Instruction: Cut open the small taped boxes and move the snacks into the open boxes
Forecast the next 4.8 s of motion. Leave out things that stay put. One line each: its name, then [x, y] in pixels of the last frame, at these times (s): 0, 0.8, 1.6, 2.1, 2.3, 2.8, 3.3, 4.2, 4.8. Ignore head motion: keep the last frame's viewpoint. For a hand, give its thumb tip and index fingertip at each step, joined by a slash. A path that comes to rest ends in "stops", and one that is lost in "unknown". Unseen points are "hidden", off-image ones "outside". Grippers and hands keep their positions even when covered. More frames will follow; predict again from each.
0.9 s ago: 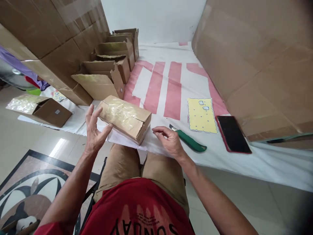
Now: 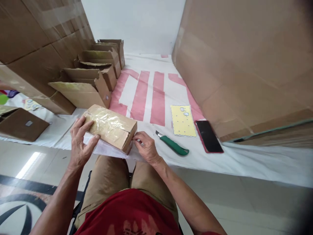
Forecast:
green utility knife: [173, 144] [173, 144] [173, 144] [173, 144] [173, 144] [173, 144] [173, 144] [173, 144] [175, 132]
small white label sticker: [133, 138] [191, 119] [184, 118] [184, 118] [184, 118] [185, 117] stops
left hand: [99, 134]/[95, 122] [100, 135]/[96, 119] [93, 132]/[84, 119] [89, 129]/[86, 121] [90, 129]/[87, 124] [90, 129]/[87, 126] [90, 129]/[88, 126] [89, 130]/[89, 130] [85, 120]/[90, 111]
right hand: [135, 140]/[132, 141] [196, 120]/[195, 122] [186, 122]/[184, 122] [195, 124]/[190, 122] [190, 123]/[186, 123] unknown

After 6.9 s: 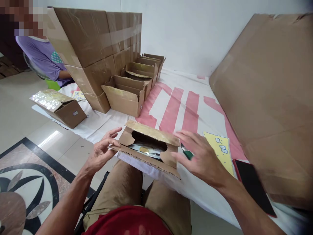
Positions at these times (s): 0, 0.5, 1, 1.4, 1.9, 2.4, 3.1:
small taped cardboard box: [148, 149] [154, 146] [156, 150] [154, 149] [160, 146] stops
white Super Meal snack pouch: [147, 149] [147, 149] [144, 146] [150, 137] [159, 139] hidden [148, 78]
left hand: [119, 149]/[120, 148] [128, 152]/[136, 152] [127, 152]/[140, 137] [132, 148]/[132, 120] [133, 136]/[139, 123] [172, 85]/[163, 70] [129, 88]/[127, 83]
right hand: [175, 148]/[172, 137] [169, 121]/[169, 119] [161, 148]/[157, 149] [167, 134]/[161, 132] [188, 126]/[175, 118] [239, 94]/[228, 85] [162, 92]/[162, 85]

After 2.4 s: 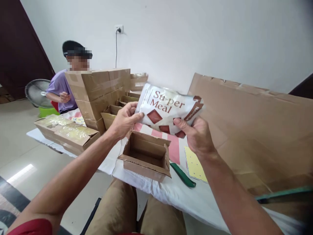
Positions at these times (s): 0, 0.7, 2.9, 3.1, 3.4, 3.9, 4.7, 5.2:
small taped cardboard box: [146, 155] [146, 155] [146, 155] [146, 155] [151, 157] [156, 148] [135, 119] [129, 115]
white Super Meal snack pouch: [169, 111] [136, 109] [129, 111] [127, 119] [127, 119] [127, 119] hidden hidden
left hand: [147, 114]/[143, 106] [124, 114]/[122, 111] [134, 117]/[126, 113] [134, 122]/[129, 119] [128, 139]/[132, 140] [124, 124]/[125, 127] [124, 101]/[123, 103] [128, 100]/[125, 98]
right hand: [172, 117]/[173, 113] [145, 117]/[144, 112] unknown

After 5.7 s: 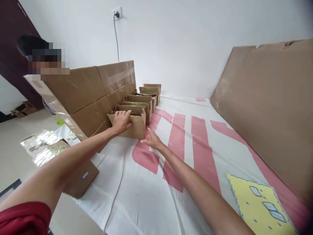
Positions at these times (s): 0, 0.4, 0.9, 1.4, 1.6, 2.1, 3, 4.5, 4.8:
small taped cardboard box: [129, 123] [115, 129] stops
small taped cardboard box: [66, 168] [66, 168] [63, 178] [157, 232] [154, 223] [158, 225] outside outside outside
green utility knife: outside outside outside outside outside outside [154, 229] outside outside
left hand: [130, 124]/[131, 112] [100, 163]/[102, 147] [28, 177]/[19, 170] [117, 221]/[116, 188] [116, 214]/[116, 185] [111, 212]/[115, 184] [112, 199]/[122, 182] [114, 208]/[119, 192] outside/[108, 223]
right hand: [138, 142]/[145, 127] [118, 173]/[120, 154] [68, 194]/[72, 159] outside/[198, 205] outside outside outside/[151, 214] outside outside

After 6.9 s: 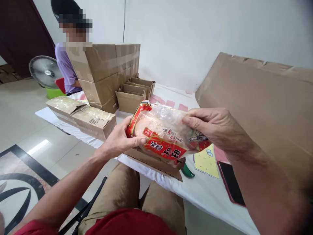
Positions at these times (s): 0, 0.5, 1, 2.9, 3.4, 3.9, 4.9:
small taped cardboard box: [156, 163] [156, 163] [156, 163] [156, 154] [157, 154] [157, 155] [132, 99]
red and clear rice cracker bag: [166, 132] [186, 103] [193, 83] [131, 105] [136, 98] [137, 95] hidden
left hand: [147, 140]/[143, 118] [157, 110]/[150, 98] [159, 90]/[152, 82] [137, 109]/[123, 107] [142, 101]/[131, 99] [142, 103]/[133, 101] [136, 109]/[131, 106]
right hand: [181, 118]/[180, 122] [196, 118]/[202, 118] [205, 97]/[208, 95] [181, 152]/[177, 139] unknown

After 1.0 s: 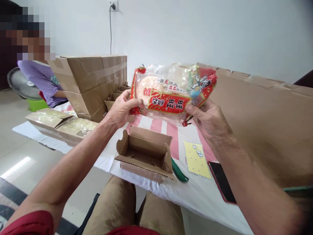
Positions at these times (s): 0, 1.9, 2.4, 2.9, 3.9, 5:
small taped cardboard box: [145, 155] [149, 161] [150, 161] [150, 161] [122, 107] [120, 108]
small taped cardboard box with printed text: [78, 131] [78, 131] [78, 131] [78, 131] [78, 131] [143, 157]
red and clear rice cracker bag: [172, 93] [122, 113] [126, 105] [127, 103] hidden hidden
left hand: [144, 100]/[138, 92] [128, 117]/[114, 115] [132, 108]/[121, 106] [132, 110]/[124, 109] [127, 116]/[121, 113] [119, 150]/[119, 142]
right hand: [184, 105]/[188, 102] [172, 157]/[167, 144] unknown

